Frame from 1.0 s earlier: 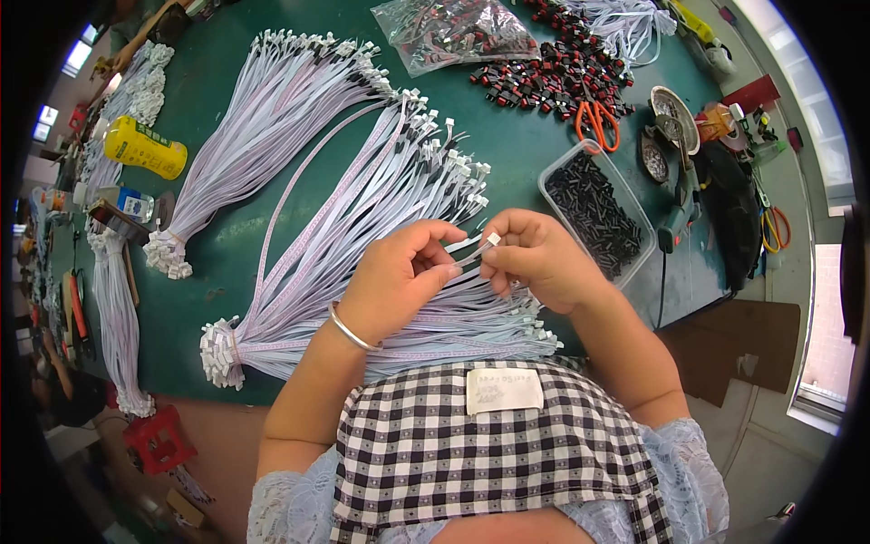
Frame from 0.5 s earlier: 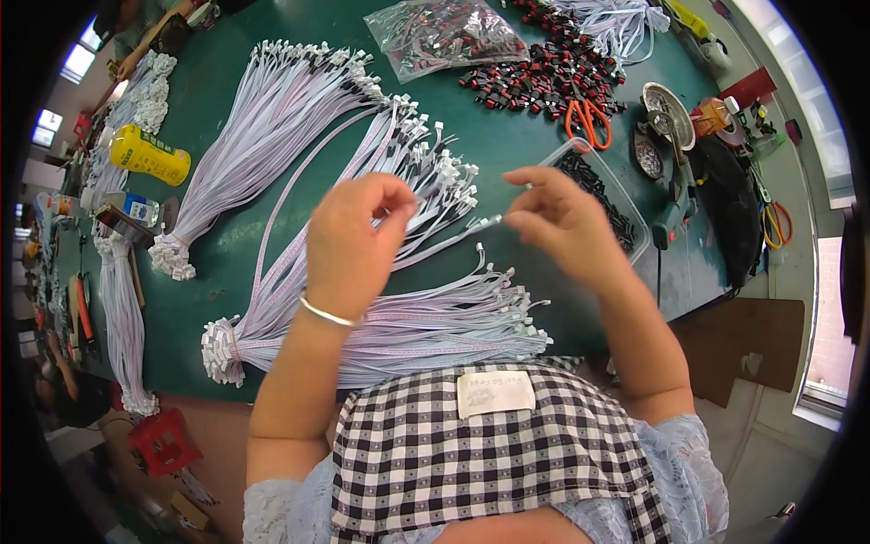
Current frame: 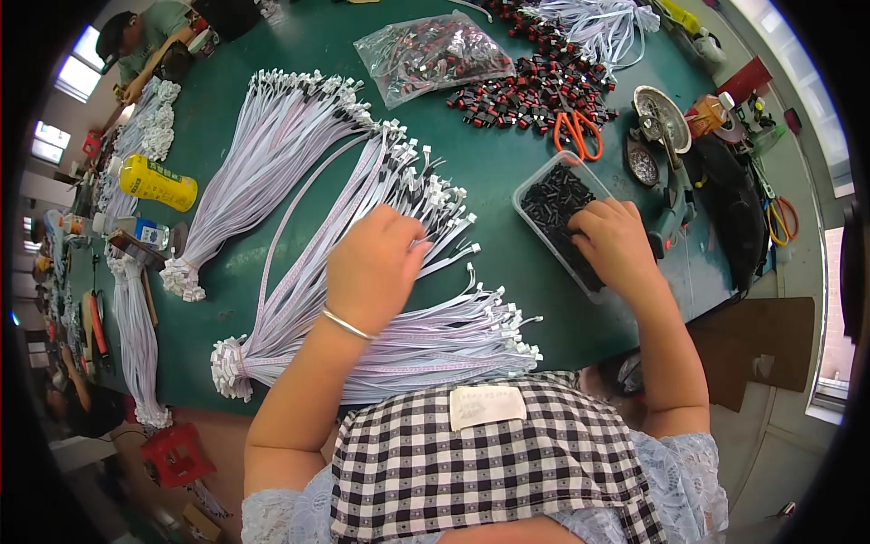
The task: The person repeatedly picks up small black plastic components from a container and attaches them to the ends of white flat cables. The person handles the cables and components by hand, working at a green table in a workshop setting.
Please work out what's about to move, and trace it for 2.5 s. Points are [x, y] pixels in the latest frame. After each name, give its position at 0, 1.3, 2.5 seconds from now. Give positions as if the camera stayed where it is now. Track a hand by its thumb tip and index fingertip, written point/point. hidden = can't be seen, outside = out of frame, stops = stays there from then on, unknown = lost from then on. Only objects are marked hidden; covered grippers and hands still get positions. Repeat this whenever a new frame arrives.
left hand: [424, 249]/[416, 239] [466, 275]/[471, 273] [471, 284]/[474, 279]
right hand: [577, 241]/[575, 225] [533, 394]/[518, 388] [494, 268]/[492, 270]

